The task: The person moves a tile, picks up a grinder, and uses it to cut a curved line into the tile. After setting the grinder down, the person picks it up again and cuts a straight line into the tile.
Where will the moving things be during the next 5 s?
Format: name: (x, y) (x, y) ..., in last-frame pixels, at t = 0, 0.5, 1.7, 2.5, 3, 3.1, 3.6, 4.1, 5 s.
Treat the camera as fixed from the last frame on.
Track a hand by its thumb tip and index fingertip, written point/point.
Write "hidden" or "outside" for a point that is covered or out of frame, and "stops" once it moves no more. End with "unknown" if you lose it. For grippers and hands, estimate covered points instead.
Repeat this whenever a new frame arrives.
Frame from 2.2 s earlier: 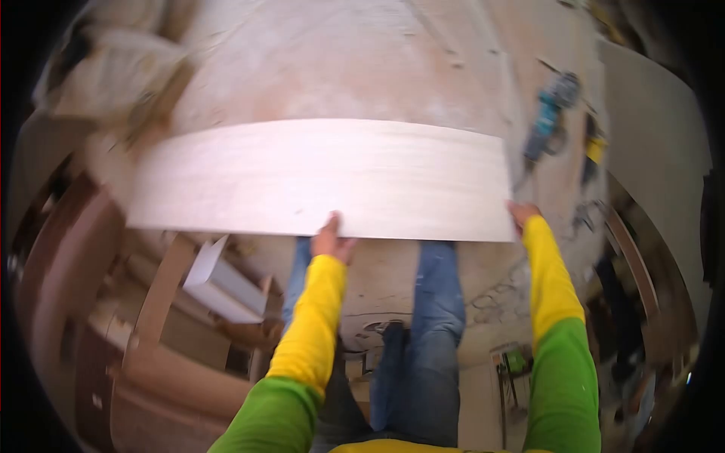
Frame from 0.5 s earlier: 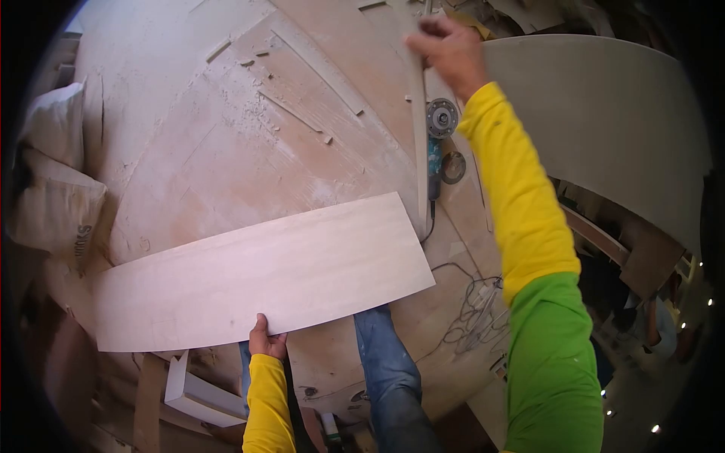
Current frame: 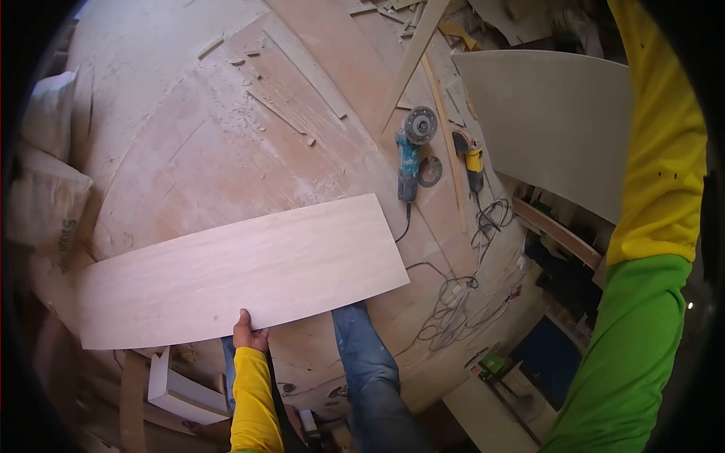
large pale rectangular tile: (237, 277) (232, 279) (218, 282) (226, 281) (200, 287) (200, 289) (239, 284) (237, 283) (269, 272)
teal angle grinder: (409, 156) (409, 156) (409, 156) (409, 156) (409, 156) (409, 156) (409, 156) (409, 156) (426, 157)
long thin pale offcut strip: (426, 61) (455, 16) (417, 79) stops
short pale offcut strip: (301, 62) (301, 62) (275, 83) (369, 37) (378, 50) (383, 61) stops

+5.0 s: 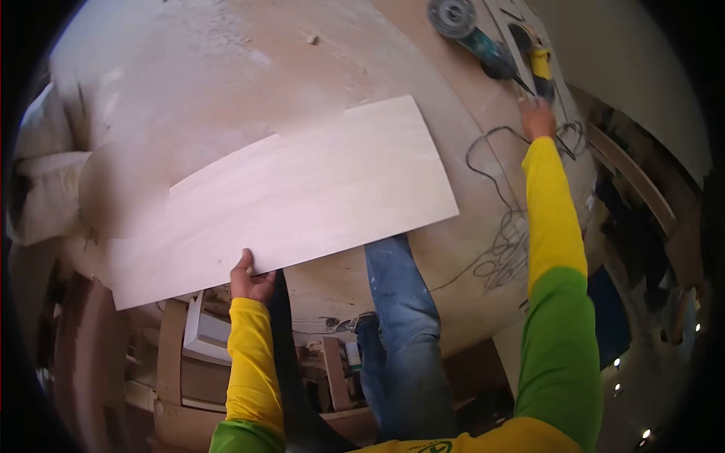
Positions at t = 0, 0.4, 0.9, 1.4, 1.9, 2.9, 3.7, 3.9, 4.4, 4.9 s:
large pale rectangular tile: (281, 198) (238, 221) (201, 223) (194, 227) (229, 219) (357, 140) (339, 130) (329, 120) (311, 87) (298, 87)
left hand: (244, 248)/(252, 247) (241, 253)/(250, 247) (167, 260)/(173, 254) (170, 293)/(172, 280) (203, 279)/(211, 262) (296, 157)/(302, 152) (310, 173)/(301, 168) (306, 171)/(297, 168) (309, 170)/(299, 166) (312, 172)/(297, 165)
right hand: (509, 107)/(518, 99) (416, 141)/(444, 144) (422, 124)/(456, 129) (439, 155)/(460, 163) (469, 248)/(473, 254) (477, 232)/(473, 236) (472, 218)/(468, 219) (469, 213)/(466, 214) (466, 205)/(461, 213) (466, 208)/(463, 215)

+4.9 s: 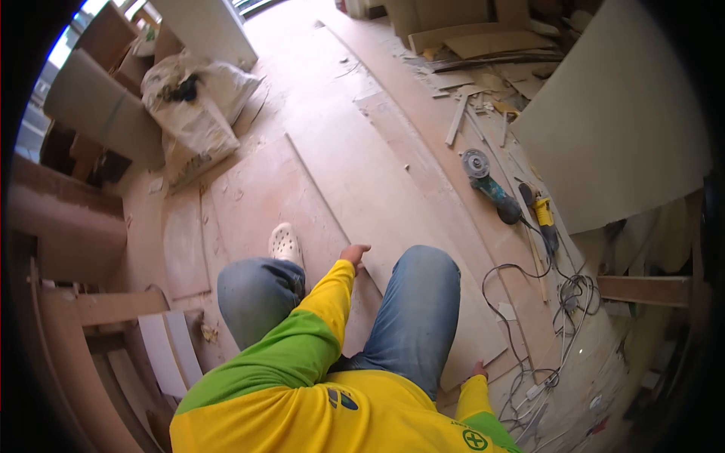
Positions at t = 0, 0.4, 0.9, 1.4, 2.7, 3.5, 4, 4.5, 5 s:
teal angle grinder: (492, 188) (492, 188) (492, 188) (492, 188) (483, 182) (331, 256) (382, 237) (428, 227) (373, 222)
left hand: (370, 245)/(359, 247) (374, 228)/(366, 225) (379, 220)/(357, 210) (344, 168)/(323, 160) (228, 346)/(221, 331) (296, 250)/(329, 237) (374, 249)/(381, 228) (413, 316)/(423, 270) (389, 302)/(371, 269)
right hand: (481, 356)/(476, 371) (487, 342)/(479, 353) (490, 346)/(484, 361) (467, 279)/(456, 275) (489, 203)/(503, 188) (342, 312)/(349, 262) (375, 306)/(398, 254) (424, 283)/(419, 257) (378, 270)/(372, 251)

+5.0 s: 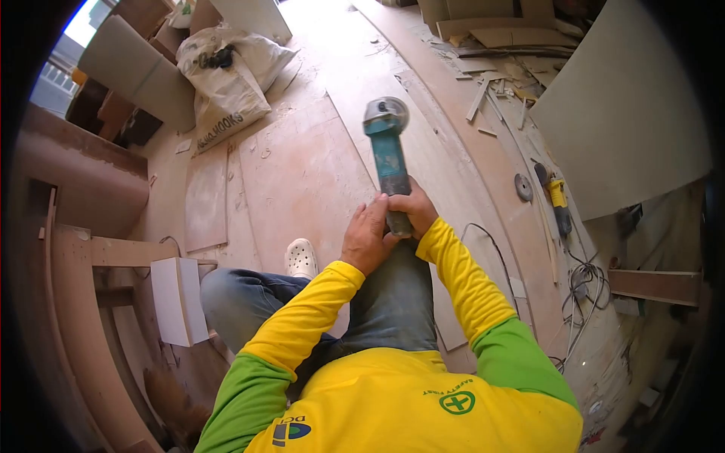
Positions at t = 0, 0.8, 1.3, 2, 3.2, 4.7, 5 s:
teal angle grinder: (389, 156) (369, 154) stops
left hand: (398, 235)/(384, 195) (207, 319)/(199, 308) (204, 317)/(198, 305) (205, 314)/(198, 302) (277, 404)/(287, 404) (226, 342)/(236, 363) (224, 342)/(234, 367)
right hand: (389, 195)/(386, 182) (374, 184)/(390, 167) (376, 186)/(391, 169) stops

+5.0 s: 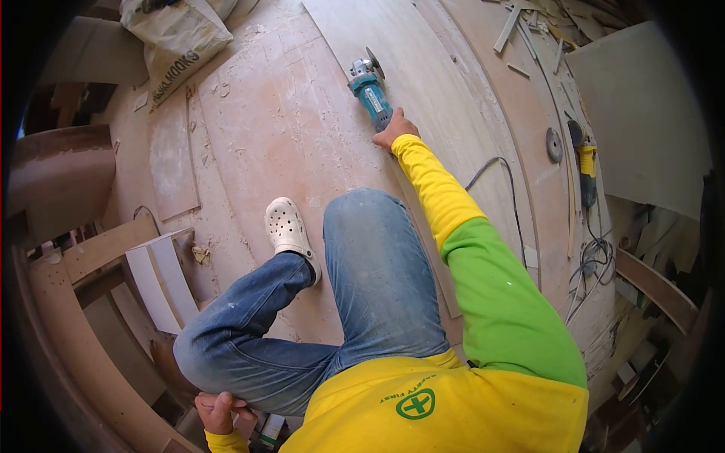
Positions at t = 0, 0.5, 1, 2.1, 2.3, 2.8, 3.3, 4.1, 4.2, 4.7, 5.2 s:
teal angle grinder: (372, 96) (376, 106) (374, 98) (372, 96) (371, 97) (374, 103) (374, 104) (376, 106) (376, 106) (381, 121) (524, 111)
left hand: (222, 392)/(240, 406) (224, 393)/(241, 404) (223, 392)/(242, 404) (224, 392)/(240, 403) (224, 394)/(241, 404) (221, 392)/(242, 407) (221, 393)/(242, 406) (224, 393)/(243, 407) (222, 394)/(243, 408) (245, 311)/(237, 280) (478, 216)/(484, 159)
right hand: (378, 138)/(399, 112) (382, 149)/(403, 123) (379, 139)/(398, 116) (377, 137)/(398, 112) (378, 138)/(397, 114) (381, 146)/(401, 121) (380, 146)/(402, 122) (382, 148)/(403, 125) (382, 149)/(402, 126) (391, 177)/(411, 138) (488, 172)/(506, 140)

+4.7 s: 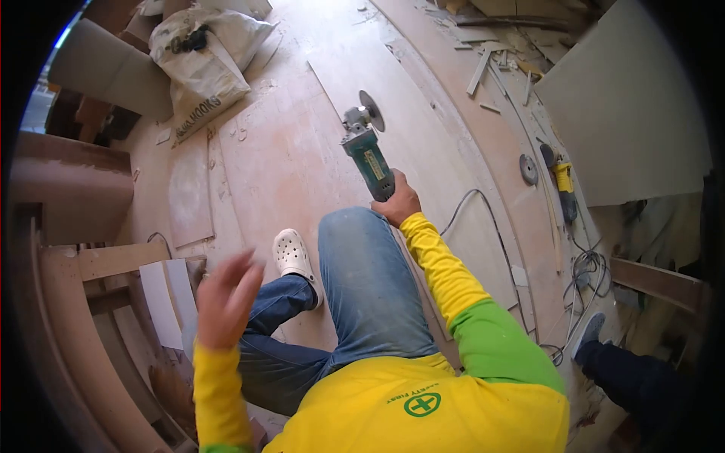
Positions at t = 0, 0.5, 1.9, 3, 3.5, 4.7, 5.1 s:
teal angle grinder: (368, 156) (465, 129) (554, 248) (541, 245) (544, 241) outside outside
left hand: (257, 270)/(254, 253) (437, 212)/(443, 173) (395, 138)/(380, 119) (345, 207)/(331, 194) (191, 127)/(184, 109) (250, 46)/(263, 43) (301, 64)/(311, 61)
right hand: (377, 200)/(393, 170) (442, 178)/(457, 155) (533, 274)/(556, 270) (528, 275)/(550, 266) (531, 268)/(550, 261) (286, 20)/(329, 1) (275, 53)/(323, 41)

